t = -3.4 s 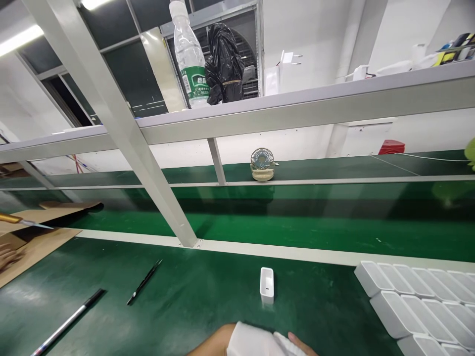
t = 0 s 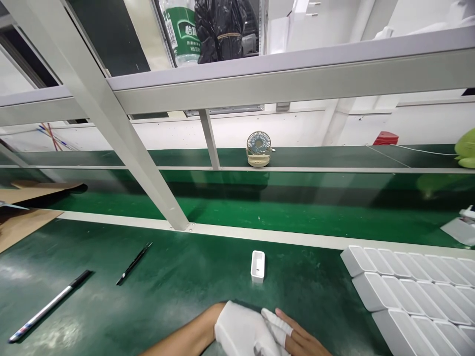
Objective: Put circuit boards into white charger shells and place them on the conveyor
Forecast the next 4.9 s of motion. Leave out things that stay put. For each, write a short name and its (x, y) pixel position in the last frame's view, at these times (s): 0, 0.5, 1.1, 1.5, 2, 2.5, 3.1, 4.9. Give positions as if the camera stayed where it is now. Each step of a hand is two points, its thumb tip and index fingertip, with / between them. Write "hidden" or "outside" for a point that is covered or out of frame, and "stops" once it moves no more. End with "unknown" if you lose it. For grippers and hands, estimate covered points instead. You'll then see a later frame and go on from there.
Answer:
left hand: (280, 316)/(274, 342) (284, 331)/(291, 337) (285, 350)/(294, 352) outside outside outside outside (268, 344)/(271, 345)
right hand: (279, 353)/outside outside (284, 353)/(281, 355) (280, 347)/(280, 355) (275, 344)/(273, 349) (281, 350)/(274, 352) (282, 349)/(273, 342) unknown

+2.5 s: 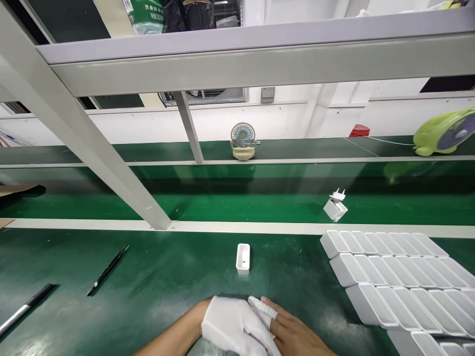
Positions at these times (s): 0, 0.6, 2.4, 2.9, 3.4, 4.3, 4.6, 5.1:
left hand: outside outside (253, 336)/(256, 335) (245, 339)/(240, 328) (264, 355)/(271, 353) outside outside outside
right hand: (266, 338)/(260, 340) (268, 336)/(259, 331) unknown

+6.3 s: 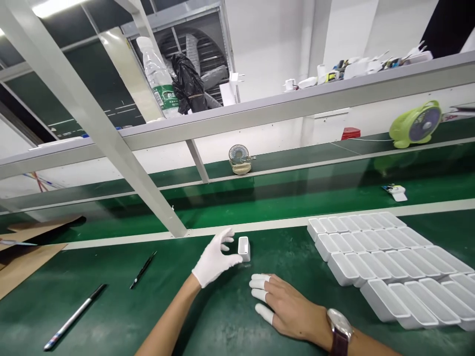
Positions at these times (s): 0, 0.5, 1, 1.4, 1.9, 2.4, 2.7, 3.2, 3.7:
white charger shell: (243, 248) (249, 261) (256, 280) (263, 300) (249, 262) (246, 253) (243, 251) (241, 253) (240, 249)
left hand: (240, 257)/(233, 231) (250, 269)/(257, 252) unknown
right hand: (261, 308)/(249, 295) (260, 326)/(265, 323) (265, 344)/(284, 346) outside/(278, 354) (270, 340)/(283, 348) (262, 325)/(255, 311) (260, 316)/(258, 311) (263, 316)/(261, 317) (258, 320)/(254, 309)

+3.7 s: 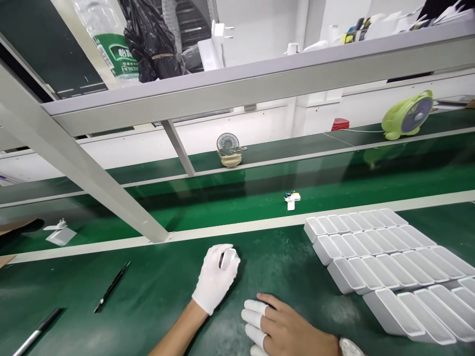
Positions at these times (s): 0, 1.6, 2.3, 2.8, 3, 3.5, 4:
white charger shell: (229, 259) (217, 266) (220, 264) (214, 267) stops
circuit board with white plug cap: (292, 199) hidden (242, 286) (247, 287) (235, 299) (229, 308) (225, 310)
left hand: (233, 258)/(232, 249) (215, 257)/(213, 247) (222, 256)/(218, 243) (241, 302)/(225, 269) (245, 304)/(234, 262) (246, 307)/(245, 270) (245, 309)/(245, 274)

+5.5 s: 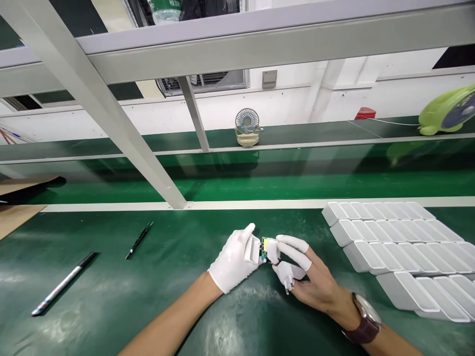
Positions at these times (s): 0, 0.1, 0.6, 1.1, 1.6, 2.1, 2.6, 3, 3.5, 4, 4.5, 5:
white charger shell: (252, 249) (252, 250) (251, 254) (251, 256) (252, 258) (252, 258) (253, 257) (253, 258) (253, 260) (257, 260) (267, 253) (268, 253)
circuit board with white plug cap: (269, 251) (268, 251) (264, 257) (264, 257) (263, 257) (263, 258) (263, 257) (263, 258) (263, 260) (260, 260) (261, 248) (260, 248)
left hand: (258, 252)/(255, 226) (260, 253)/(255, 229) (259, 257)/(253, 257) (259, 259)/(251, 259) (262, 261)/(257, 258) (263, 260)/(256, 258) (266, 261)/(257, 261) (267, 262)/(258, 260) (265, 260)/(260, 248) (270, 270)/(267, 254) (268, 264)/(266, 252) (265, 253)/(264, 245)
right hand: (286, 267)/(282, 245) (285, 269)/(281, 248) (282, 274)/(275, 258) (280, 274)/(274, 259) (281, 276)/(272, 260) (280, 276)/(271, 261) (281, 276)/(272, 260) (281, 277)/(271, 260) (282, 277)/(273, 262) (273, 279)/(266, 260) (277, 268)/(266, 254) (276, 270)/(265, 258)

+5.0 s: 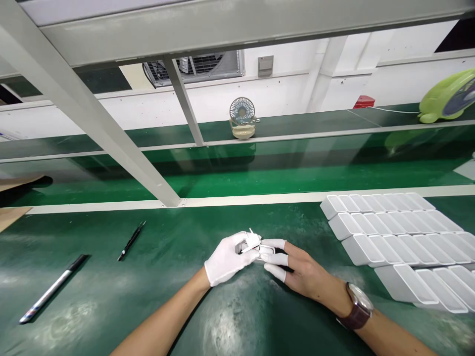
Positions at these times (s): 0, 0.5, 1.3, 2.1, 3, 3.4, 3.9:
circuit board with white plug cap: (257, 246) (253, 238) (251, 244) (254, 245) (259, 232) (258, 234) (256, 242)
left hand: (262, 252)/(261, 242) (240, 255)/(251, 224) (247, 234)/(251, 223) (241, 230)/(249, 220) (265, 264)/(260, 230) (263, 263)/(262, 233) (262, 253)/(262, 244)
right hand: (273, 268)/(261, 257) (269, 257)/(259, 249) (262, 257)/(255, 241) (262, 259)/(257, 244) (269, 240)/(271, 253) (268, 240)/(271, 256) (267, 253)/(263, 236)

